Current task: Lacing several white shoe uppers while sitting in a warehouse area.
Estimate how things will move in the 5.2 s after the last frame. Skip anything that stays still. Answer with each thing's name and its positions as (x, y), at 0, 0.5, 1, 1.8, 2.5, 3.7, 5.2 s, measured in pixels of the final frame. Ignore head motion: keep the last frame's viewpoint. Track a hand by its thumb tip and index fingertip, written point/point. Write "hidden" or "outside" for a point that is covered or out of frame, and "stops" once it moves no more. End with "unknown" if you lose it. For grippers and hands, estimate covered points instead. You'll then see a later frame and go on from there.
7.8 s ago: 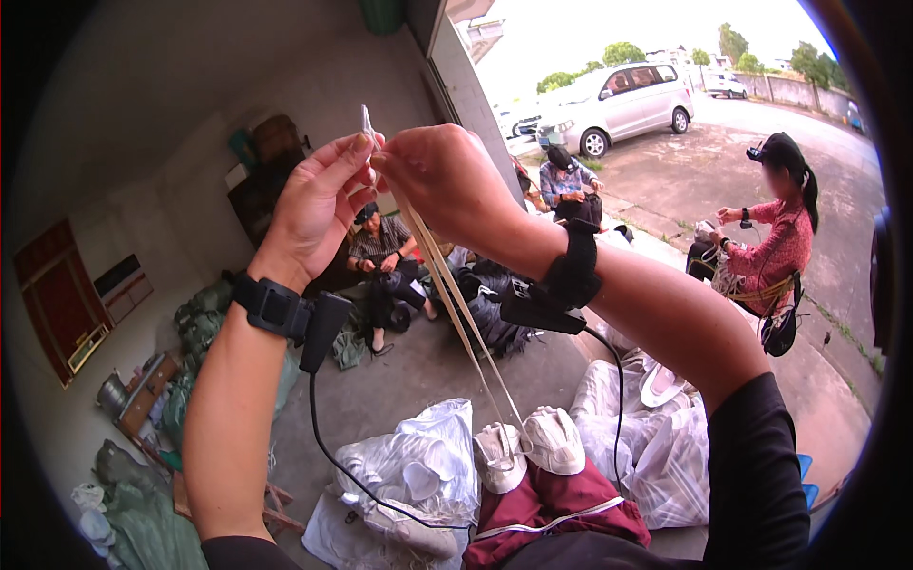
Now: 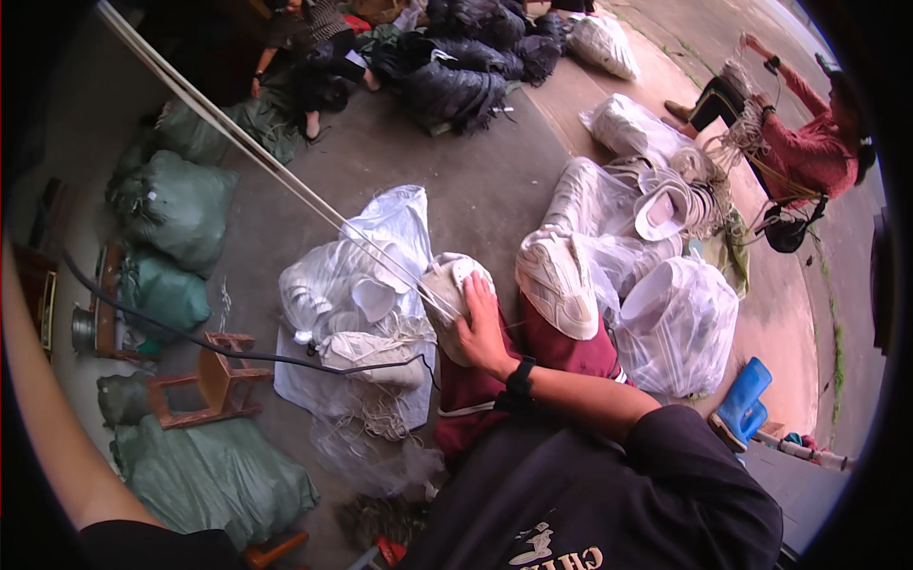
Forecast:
white shoelace: hidden (153, 66) (118, 81) (369, 251) (439, 305) (632, 240) (680, 215)
white shoe upper: (454, 299) (469, 312) (472, 320) (466, 319) (460, 301) stops
right hand: (465, 317)/(472, 273) (478, 342)/(488, 296) (482, 353)/(496, 308) (490, 323)/(492, 274) (463, 304)/(464, 304) (843, 166)/(834, 151) (810, 165)/(806, 162)

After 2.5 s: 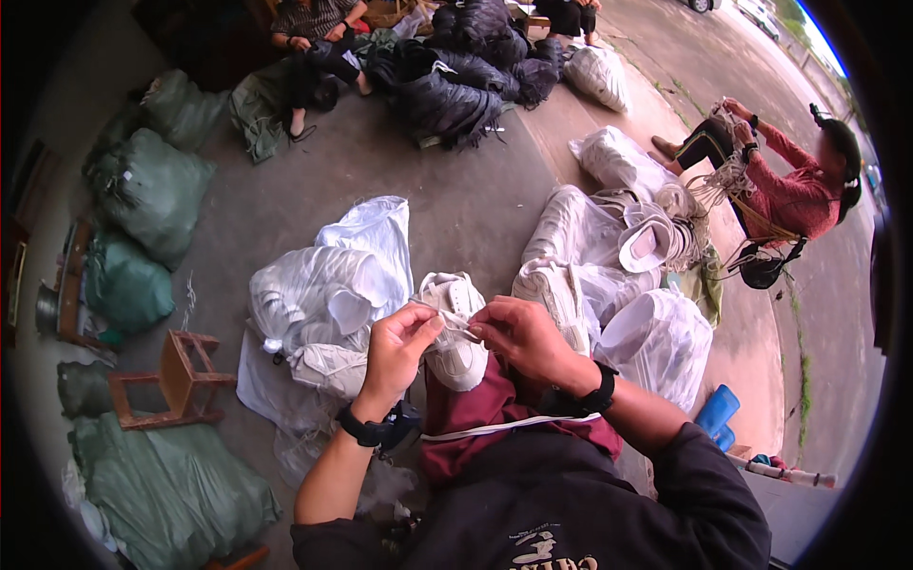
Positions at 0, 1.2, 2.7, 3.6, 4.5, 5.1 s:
white shoelace: (454, 325) (627, 265) (682, 247) (697, 253) (691, 243) (634, 280)
left hand: (444, 319)/(450, 316) (321, 318)/(330, 303) (499, 302)/(498, 306) (482, 305)/(480, 310) (486, 350)/(485, 344) (516, 404)/(519, 398)
right hand: (481, 325)/(481, 325) (835, 215)/(828, 202) (800, 208)/(796, 205) (821, 212)/(816, 208) (814, 159)/(805, 157) (704, 151)/(691, 155)

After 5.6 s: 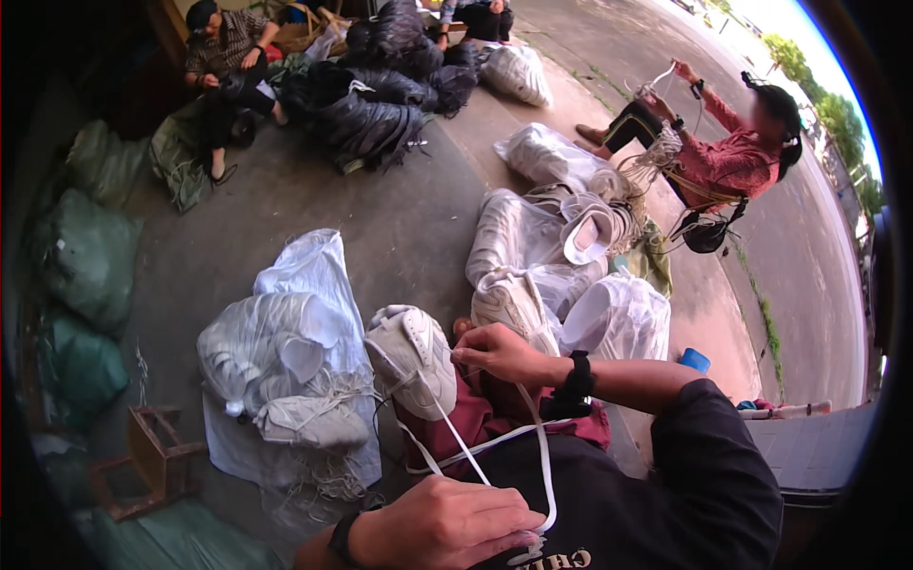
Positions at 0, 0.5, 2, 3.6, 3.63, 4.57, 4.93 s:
white shoelace: (544, 456) (532, 461) (437, 388) (441, 396) (440, 397) (469, 408) (412, 374)
left hand: (539, 538)/(545, 523) (528, 545)/(546, 521) (406, 360)/(406, 354) (427, 353)/(430, 367) (428, 352)/(431, 367) (430, 372)/(440, 370) (426, 369)/(434, 373)
right hand: (460, 351)/(459, 356) (444, 367)/(450, 366) (436, 364)/(442, 316) (448, 379)/(437, 320) (448, 378)/(437, 320) (427, 352)/(439, 305) (428, 362)/(424, 305)

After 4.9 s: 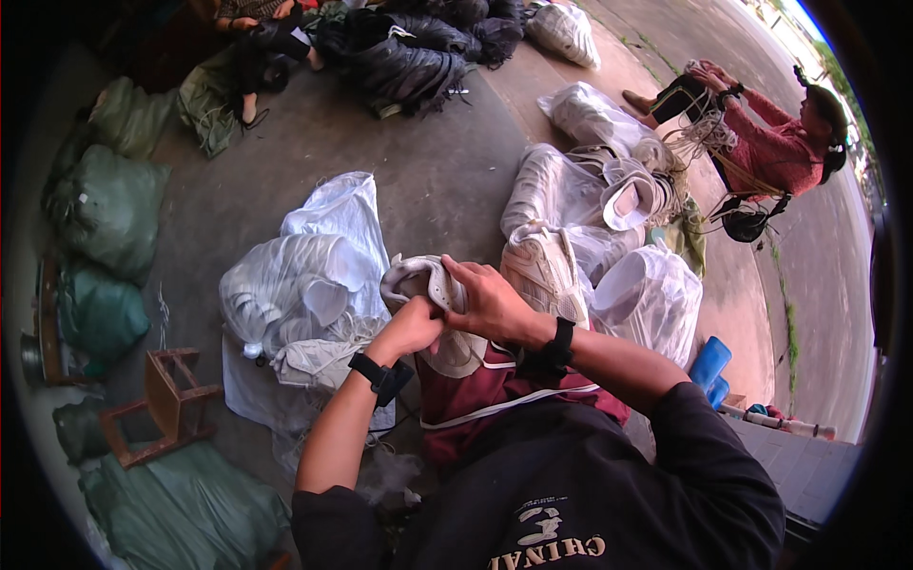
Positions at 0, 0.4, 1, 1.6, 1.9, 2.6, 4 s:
white shoelace: (435, 325) (440, 327) (448, 321) (447, 320) (433, 311) (449, 319) (330, 345)
left hand: (450, 320)/(458, 325) (454, 323)/(459, 323) (448, 312)/(441, 310) (447, 315)/(440, 309) (421, 304)/(413, 300) (441, 313)/(435, 302) (144, 363)/(142, 368)
right hand: (453, 313)/(454, 253) (461, 318)/(453, 258) (468, 311)/(469, 264) (470, 332)/(478, 325) (470, 328)/(474, 326) (472, 329)/(474, 326) (479, 325)/(482, 324)

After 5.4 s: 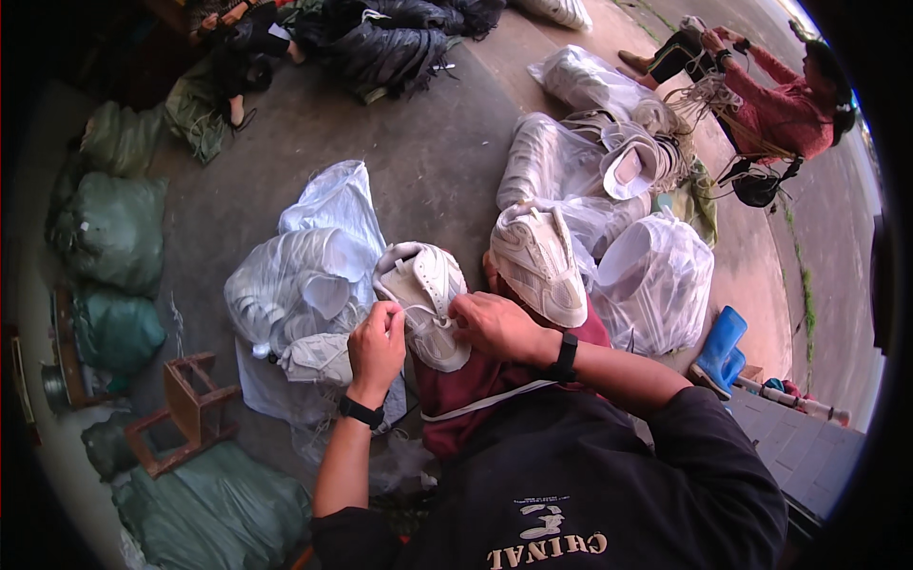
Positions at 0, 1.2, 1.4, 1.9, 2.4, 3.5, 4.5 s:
white shoelace: (425, 312) (421, 318) (412, 320) (400, 315) (411, 327) (408, 307) (473, 358)
left hand: (404, 311)/(401, 308) (401, 321)/(397, 319) (384, 325)/(380, 322) (385, 327)/(375, 316) (391, 330)/(387, 331) (386, 300)/(379, 305) (509, 426)/(514, 411)
right hand: (466, 334)/(463, 316) (436, 333)/(448, 266) (436, 331)/(446, 262) (437, 328)/(445, 265) (444, 313)/(446, 263) (446, 315)/(447, 260) (485, 365)/(474, 354)

